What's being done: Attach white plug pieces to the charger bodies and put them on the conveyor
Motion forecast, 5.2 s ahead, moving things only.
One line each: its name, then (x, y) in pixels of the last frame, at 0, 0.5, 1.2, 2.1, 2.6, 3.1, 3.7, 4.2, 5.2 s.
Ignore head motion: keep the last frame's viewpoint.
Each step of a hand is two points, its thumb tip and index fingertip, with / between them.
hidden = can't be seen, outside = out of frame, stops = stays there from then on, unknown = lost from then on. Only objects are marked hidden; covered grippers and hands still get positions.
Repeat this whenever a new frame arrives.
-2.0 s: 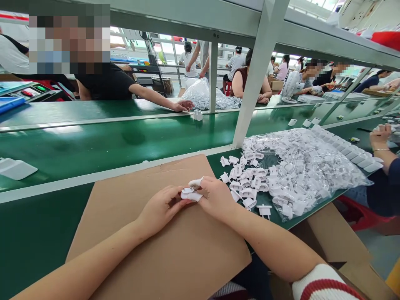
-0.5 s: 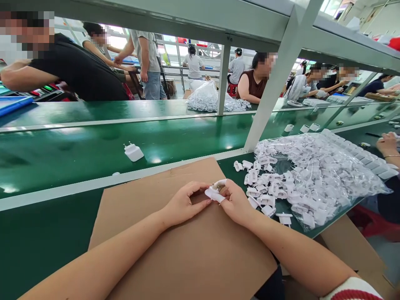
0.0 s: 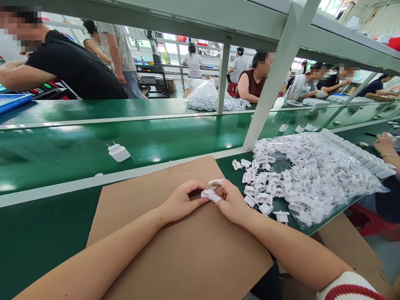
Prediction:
right hand: (212, 195)/(210, 187) (216, 186)/(214, 178) (218, 184)/(215, 171) (220, 184)/(216, 172) (219, 185)/(215, 172) (217, 192)/(210, 180) (215, 190)/(214, 172) (217, 191)/(211, 177) (216, 187)/(216, 170)

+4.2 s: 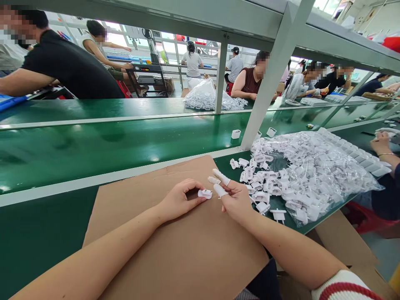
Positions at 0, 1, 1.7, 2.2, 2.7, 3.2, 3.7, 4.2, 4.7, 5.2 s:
white plug piece: (205, 193) (204, 188) (218, 182) (215, 180) (199, 186) (158, 214) (133, 222) (136, 224) (130, 231) (174, 206)
white charger body: (236, 134) (236, 134) (236, 134) (203, 140) (189, 196) (167, 213) (158, 215) (147, 221) (142, 227) (159, 221)
left hand: (207, 197)/(205, 192) (206, 193)/(203, 187) (200, 174)/(193, 160) (206, 141)/(200, 133) (210, 194)/(206, 187) (209, 202)/(203, 203) (209, 202)/(204, 203) (209, 202)/(203, 204) (210, 204)/(203, 205) (206, 197)/(201, 192)
right hand: (214, 189)/(209, 176) (213, 186)/(214, 169) (208, 186)/(211, 180) (217, 179)/(218, 176) (216, 181)/(215, 174) (206, 195)/(197, 193) (209, 195)/(199, 192) (213, 195)/(201, 199) (213, 195)/(208, 201) (214, 185)/(205, 174)

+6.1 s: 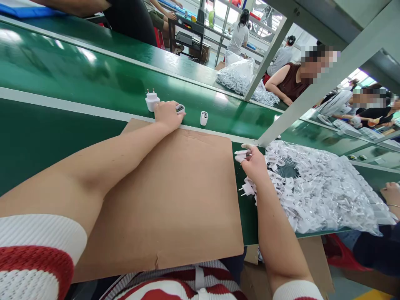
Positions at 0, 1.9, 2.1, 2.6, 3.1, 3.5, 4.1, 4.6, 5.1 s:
white charger body: (180, 109) (202, 130) (188, 109) (173, 108) stops
white plug piece: (241, 157) (204, 125) (189, 103) (172, 100) (172, 100) (172, 100) (172, 100) (172, 100) hidden
white charger body: (204, 118) (204, 118) (204, 118) (138, 97) (203, 163) (205, 165) (197, 168) stops
white plug piece: hidden hidden (252, 155) (240, 153) (223, 153) (222, 151) (197, 165) stops
left hand: (189, 114)/(182, 111) (205, 136)/(201, 133) (192, 115)/(186, 112) (162, 97)/(145, 97) (213, 175)/(215, 160) (214, 177)/(212, 169) (212, 177)/(208, 174) (210, 177)/(204, 175) (210, 177)/(203, 175)
right hand: (239, 158)/(241, 147) (243, 154)/(242, 146) (255, 163)/(250, 153) (238, 152)/(241, 147) (224, 154)/(226, 152) (225, 156)/(230, 151) (213, 168)/(207, 160) stops

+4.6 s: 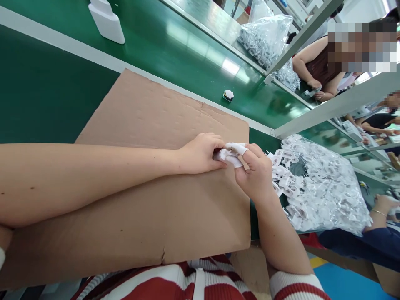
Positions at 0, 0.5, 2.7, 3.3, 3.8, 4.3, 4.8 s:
white charger body: (219, 155) (218, 155) outside stops
white plug piece: (224, 154) (219, 153) outside stops
right hand: (233, 155)/(226, 147) (234, 154)/(229, 147) (337, 165)/(338, 167) (333, 174)/(346, 164) (265, 186)/(261, 175) (271, 172)/(266, 165) (265, 165)/(259, 156)

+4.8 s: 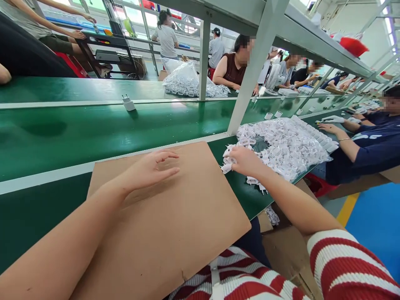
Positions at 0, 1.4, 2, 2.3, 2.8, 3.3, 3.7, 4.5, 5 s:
white plug piece: (227, 160) (186, 187) (184, 189) (184, 190) (194, 189) (187, 193) (182, 194) (175, 198) (182, 202)
white charger body: (269, 116) (269, 116) (269, 116) (269, 116) (269, 116) (269, 116) (269, 116) (269, 116) (213, 126)
left hand: (179, 169)/(178, 158) (170, 166)/(161, 151) (168, 167)/(159, 152) unknown
right hand: (233, 162)/(225, 159) (191, 193)/(185, 184) (191, 193)/(188, 189) (190, 193)/(189, 190) (193, 191)/(188, 191) (193, 192)/(184, 191) (192, 195)/(188, 193) (192, 198)/(184, 194) (197, 197)/(190, 196)

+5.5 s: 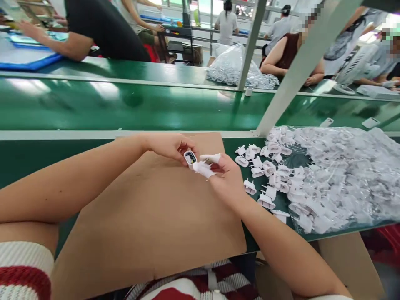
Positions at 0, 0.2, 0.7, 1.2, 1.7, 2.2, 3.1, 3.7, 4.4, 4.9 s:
white plug piece: (198, 167) (205, 164) (204, 167) (199, 171) (199, 171) (200, 167) (165, 108) stops
white charger body: (190, 158) (192, 162) (201, 170) (198, 173) (197, 174) (196, 171) (167, 115) stops
white charger body: (292, 117) (292, 117) (292, 117) (292, 117) (292, 117) (292, 117) (210, 118) (199, 170) (202, 174) (204, 174)
white plug piece: hidden hidden hidden hidden hidden hidden (226, 151) (204, 161) (188, 173) (191, 173)
left hand: (190, 167)/(197, 158) (195, 179)/(193, 146) (198, 179)/(200, 171) (198, 179)/(199, 177) (198, 180)/(198, 178) (200, 179)/(202, 172) (216, 121)/(205, 115) (192, 175)/(198, 167) (193, 181)/(195, 179) (193, 181)/(198, 178)
right hand: (197, 168)/(198, 160) (200, 166)/(202, 157) (204, 168)/(198, 160) (198, 170)/(190, 165) (206, 170)/(196, 173) (202, 168)/(197, 161) (227, 152)/(225, 142) (202, 167)/(205, 152) (194, 171)/(189, 167) (200, 171)/(195, 170)

